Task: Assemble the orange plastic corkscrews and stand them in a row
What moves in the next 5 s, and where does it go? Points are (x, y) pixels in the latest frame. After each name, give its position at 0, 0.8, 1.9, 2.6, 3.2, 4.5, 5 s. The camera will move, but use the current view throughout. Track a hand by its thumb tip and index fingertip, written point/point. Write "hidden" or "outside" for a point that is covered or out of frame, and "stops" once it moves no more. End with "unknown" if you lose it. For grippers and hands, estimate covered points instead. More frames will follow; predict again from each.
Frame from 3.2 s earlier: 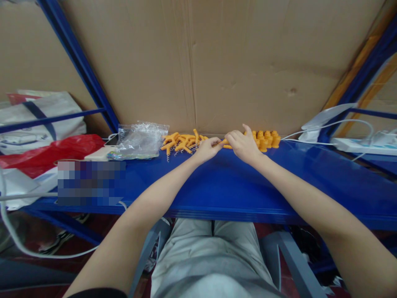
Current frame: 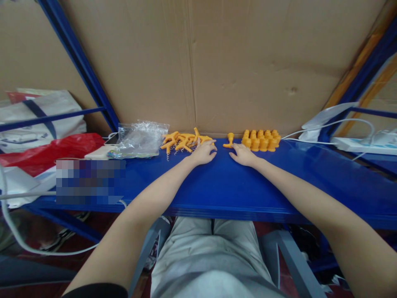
orange T-handle with metal spiral: (230, 146) (218, 157) (219, 145) (215, 147) (214, 148) (211, 145) (202, 144)
orange plastic corkscrew sleeve: (230, 137) (227, 147) (231, 142) (230, 142) (230, 139) hidden hidden
left hand: (213, 153)/(217, 153) (217, 154)/(214, 157) (219, 148)/(221, 147) (217, 146)/(212, 149) (217, 146)/(212, 150) (206, 147)/(214, 148) (200, 141)/(205, 143)
right hand: (230, 152)/(228, 147) (221, 155)/(217, 156) (230, 142)/(224, 141) (228, 143)/(223, 141) (229, 138)/(223, 138) unknown

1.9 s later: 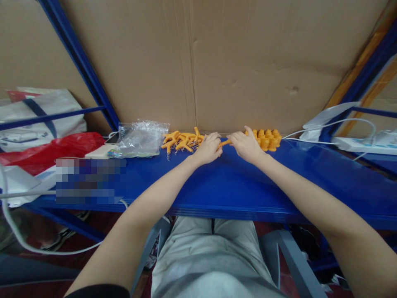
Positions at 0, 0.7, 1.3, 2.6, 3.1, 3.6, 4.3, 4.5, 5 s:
orange T-handle with metal spiral: (220, 145) (216, 146) (214, 147) (212, 145) (202, 144) (201, 145) (201, 144) (201, 141) (210, 135)
orange plastic corkscrew sleeve: (231, 142) (230, 142) (231, 139) hidden hidden (282, 142) (282, 142) (287, 137) (266, 121)
left hand: (220, 148)/(222, 147) (218, 145)/(213, 149) (217, 146)/(213, 149) (207, 146)/(215, 148) (200, 141)/(205, 143) (198, 146)/(204, 141) (198, 144)/(204, 141) (200, 139)/(203, 137) (208, 139)/(207, 137)

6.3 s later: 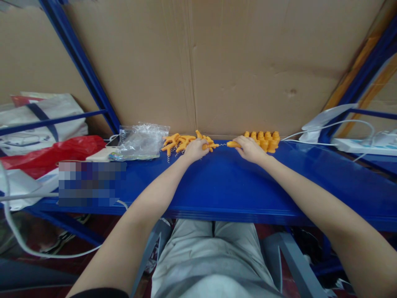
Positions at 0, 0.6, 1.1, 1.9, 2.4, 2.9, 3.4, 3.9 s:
orange plastic corkscrew sleeve: (234, 144) (231, 144) (231, 145) (230, 145) (230, 143) (229, 144) (229, 145) (226, 147)
left hand: (207, 149)/(208, 146) (212, 148)/(212, 145) (215, 146)/(212, 145) (215, 145)/(211, 145) (215, 145)/(211, 143) (215, 146)/(212, 144) stops
right hand: (235, 147)/(230, 144) (233, 147)/(224, 141) (232, 147)/(224, 140) (231, 137)/(232, 143) (230, 136)/(234, 147) (230, 144)/(232, 143) (230, 142)/(231, 147) (218, 148)/(216, 145)

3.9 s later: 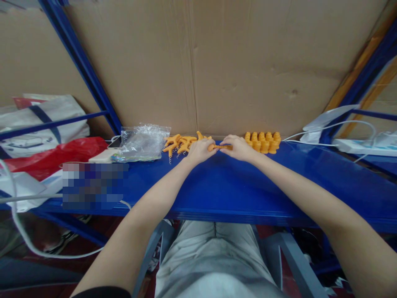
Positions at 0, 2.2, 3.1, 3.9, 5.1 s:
orange T-handle with metal spiral: (213, 147) (247, 124) stops
orange plastic corkscrew sleeve: (227, 147) (242, 137) stops
left hand: (215, 149)/(214, 146) (215, 151)/(218, 148) (214, 150)/(218, 150) (210, 151)/(214, 149) (205, 144)/(212, 137)
right hand: (219, 148)/(217, 146) (241, 126)/(241, 128) (251, 134)/(249, 132) (250, 136)/(248, 133) (242, 138)/(243, 133)

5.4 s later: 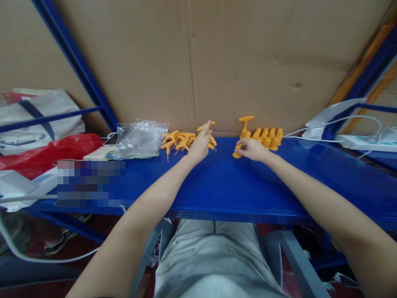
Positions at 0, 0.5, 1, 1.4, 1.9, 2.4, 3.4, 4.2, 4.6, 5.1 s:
orange T-handle with metal spiral: (206, 127) (215, 138) (216, 147) (215, 149) (217, 149) (216, 144) stops
orange plastic corkscrew sleeve: (238, 151) (236, 150) (237, 145) (237, 147) (235, 146) (235, 143) stops
left hand: (208, 140)/(216, 130) (212, 141)/(212, 142) (214, 149)/(216, 147) (214, 150)/(216, 149) (216, 151)/(216, 150) (217, 145)/(217, 144) (221, 146)/(214, 143) stops
right hand: (234, 151)/(234, 148) (233, 153)/(231, 151) (237, 148)/(234, 145) (236, 150)/(232, 146) (234, 148)/(229, 144) (235, 145)/(228, 141) (233, 147)/(226, 140) (235, 133)/(236, 141) (233, 142)/(235, 142) (234, 138)/(233, 145)

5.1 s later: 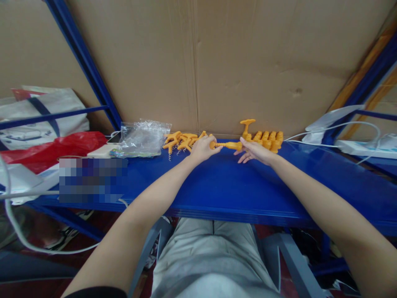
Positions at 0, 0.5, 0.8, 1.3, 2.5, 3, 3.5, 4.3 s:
orange T-handle with metal spiral: (215, 145) (215, 144) (214, 144) (215, 145) (222, 150) (224, 150) (244, 130) (251, 122)
orange plastic corkscrew sleeve: (234, 146) (234, 144) (232, 143) (233, 144) (234, 153) (236, 152) (236, 145) (246, 137)
left hand: (220, 147)/(215, 144) (219, 146)/(214, 143) (220, 145)/(214, 143) (220, 146)/(215, 143) (223, 153)/(222, 149) (226, 153)/(230, 144) (220, 144)/(223, 134) (216, 147)/(221, 142)
right hand: (235, 140)/(234, 147) (235, 138)/(237, 149) (233, 142)/(233, 142) (233, 141)/(233, 146) (227, 155)/(225, 153) (229, 153)/(228, 153) (234, 131)/(242, 135) (235, 126)/(236, 126)

